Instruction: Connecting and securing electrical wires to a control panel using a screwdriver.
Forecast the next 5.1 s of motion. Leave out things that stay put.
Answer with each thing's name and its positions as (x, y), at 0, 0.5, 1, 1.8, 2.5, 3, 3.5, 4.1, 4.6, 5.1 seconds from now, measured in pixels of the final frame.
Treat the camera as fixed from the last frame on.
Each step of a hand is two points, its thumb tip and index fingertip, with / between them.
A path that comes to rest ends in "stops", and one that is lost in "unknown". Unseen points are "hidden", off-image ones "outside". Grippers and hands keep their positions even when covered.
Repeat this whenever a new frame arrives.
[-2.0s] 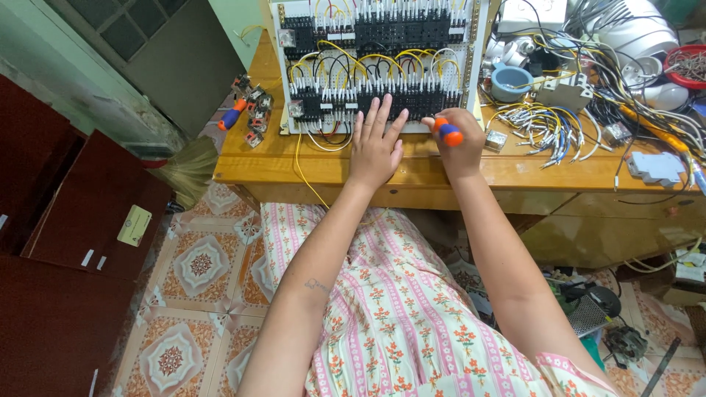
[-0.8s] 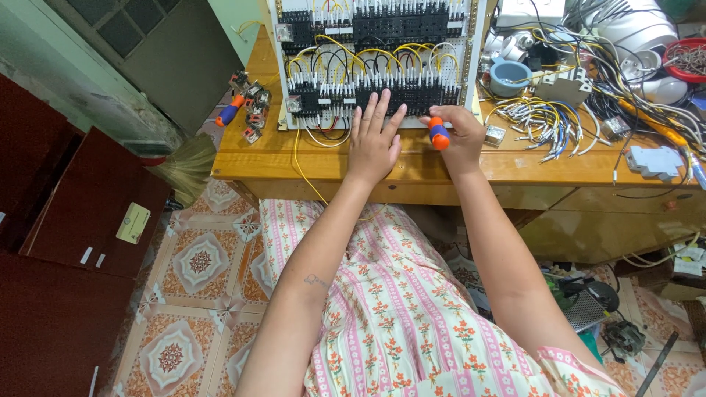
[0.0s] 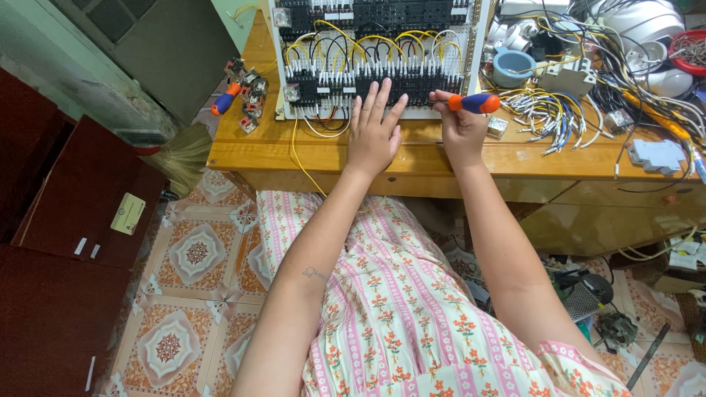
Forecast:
orange and blue screwdriver: (472, 104) (447, 116) (467, 118) (459, 112) (427, 109) (427, 117) (425, 119) (428, 117) stops
right hand: (437, 102)/(434, 93) (423, 105)/(433, 102) (428, 104)/(431, 100) (420, 103)/(433, 103) (422, 100)/(426, 101) (416, 99)/(417, 94) (420, 95)/(422, 94) (415, 101)/(419, 97) (410, 103)/(417, 96) (418, 103)/(421, 98)

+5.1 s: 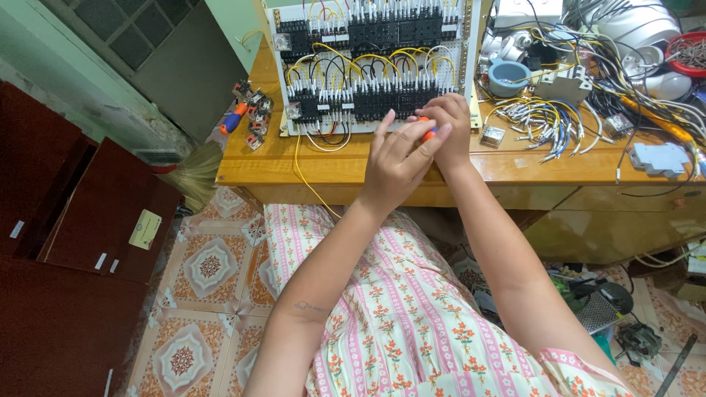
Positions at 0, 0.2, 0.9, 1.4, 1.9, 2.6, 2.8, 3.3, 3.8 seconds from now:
orange and blue screwdriver: (427, 130) (431, 135) (415, 134) (403, 126) (401, 130) (419, 126) stops
left hand: (438, 146)/(450, 132) (441, 155)/(452, 131) (422, 144)/(440, 125) (409, 141)/(415, 121) (414, 139)/(421, 118) (427, 139)/(443, 115) (433, 147)/(437, 117) (425, 146)/(435, 127) (420, 144)/(438, 127)

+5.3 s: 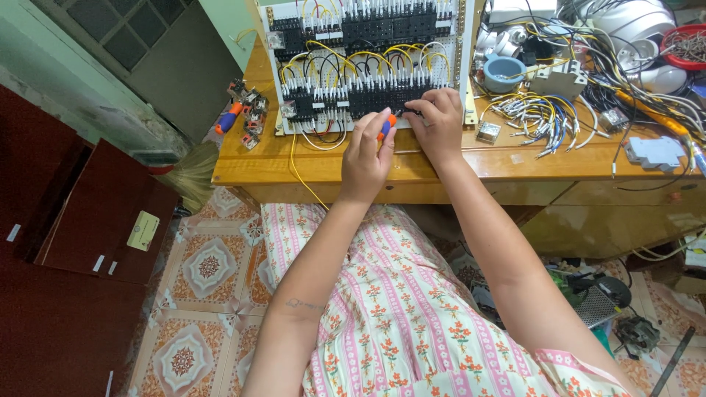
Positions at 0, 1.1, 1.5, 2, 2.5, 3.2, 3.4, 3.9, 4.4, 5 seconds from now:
orange and blue screwdriver: (386, 127) (400, 129) (405, 131) (408, 127) (409, 128) (395, 129) (404, 138) (404, 130) (393, 138) (395, 123)
left hand: (393, 133)/(387, 111) (411, 142)/(422, 119) (414, 147)/(427, 124) (411, 146)/(427, 120) (428, 152)/(432, 126) (412, 140)/(416, 119) (416, 144)/(418, 123) (414, 142)/(417, 124) (403, 138)/(402, 121) (406, 138)/(413, 118)

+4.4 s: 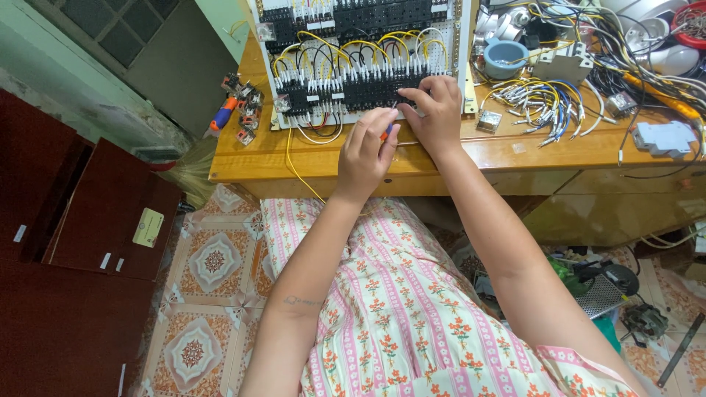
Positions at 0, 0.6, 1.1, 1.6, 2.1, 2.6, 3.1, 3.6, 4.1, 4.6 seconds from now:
orange and blue screwdriver: (387, 130) (389, 114) (384, 124) (389, 116) (399, 125) (399, 114) (396, 131) (388, 131) (389, 132) (379, 125)
left hand: (398, 130)/(396, 113) (402, 130)/(408, 109) (401, 131)/(408, 110) (387, 128)/(356, 62) (426, 135)/(407, 95) (422, 136)/(418, 91) (410, 135)/(404, 108) (401, 134)/(398, 110) (402, 133)/(401, 110) (391, 130)/(384, 111)
right hand: (402, 102)/(402, 92) (401, 101)/(401, 92) (396, 105)/(397, 95) (403, 133)/(394, 88) (381, 131)/(407, 121) (389, 121)/(390, 107) (385, 114)/(385, 103) (393, 107)/(397, 104) stops

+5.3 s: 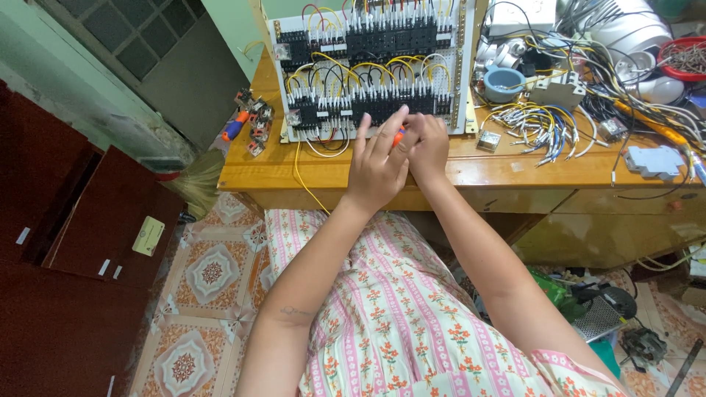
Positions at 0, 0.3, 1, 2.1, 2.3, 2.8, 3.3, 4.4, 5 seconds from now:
orange and blue screwdriver: (398, 136) hidden hidden (388, 136) (388, 136) (381, 134) (387, 132) (400, 138) (394, 136)
left hand: (407, 146)/(423, 124) (398, 148)/(405, 112) (396, 101)/(364, 47) (392, 149)/(403, 136) (394, 149)/(403, 138) (386, 140)/(384, 129) (388, 148)/(403, 124) (419, 149)/(404, 109) (412, 161)/(411, 132)
right hand: (405, 124)/(400, 122) (423, 104)/(418, 91) (389, 156)/(399, 118) (400, 123)/(398, 104) (400, 123)/(397, 103) (395, 119)/(397, 104) (399, 117)/(397, 105) (384, 142)/(411, 136) (406, 130)/(403, 95)

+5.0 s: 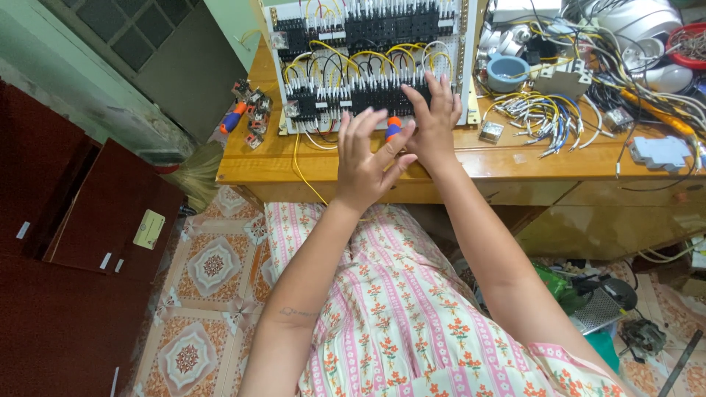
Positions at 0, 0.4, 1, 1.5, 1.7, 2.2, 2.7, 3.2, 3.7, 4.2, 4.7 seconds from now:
orange and blue screwdriver: (394, 129) (394, 142) (394, 131) (367, 127) (370, 126) (380, 124) (345, 124) (411, 94) (431, 98) hidden hidden
left hand: (412, 155)/(411, 125) (405, 148)/(399, 120) (406, 142)/(401, 122) (375, 132)/(369, 114) (383, 139)/(392, 111) (395, 143)/(409, 109) (348, 122)/(341, 108) (421, 105)/(412, 88) (437, 107)/(434, 91) (447, 115)/(461, 107) (455, 115)/(457, 92)
right hand: (406, 122)/(403, 87) (397, 120)/(402, 88) (394, 119)/(400, 86) (396, 116)/(402, 87) (395, 116)/(401, 86) (401, 118)/(402, 86) (408, 114)/(410, 86) (451, 71)/(454, 80) (444, 75)/(448, 85) (443, 77)/(447, 82) (445, 77)/(449, 77)

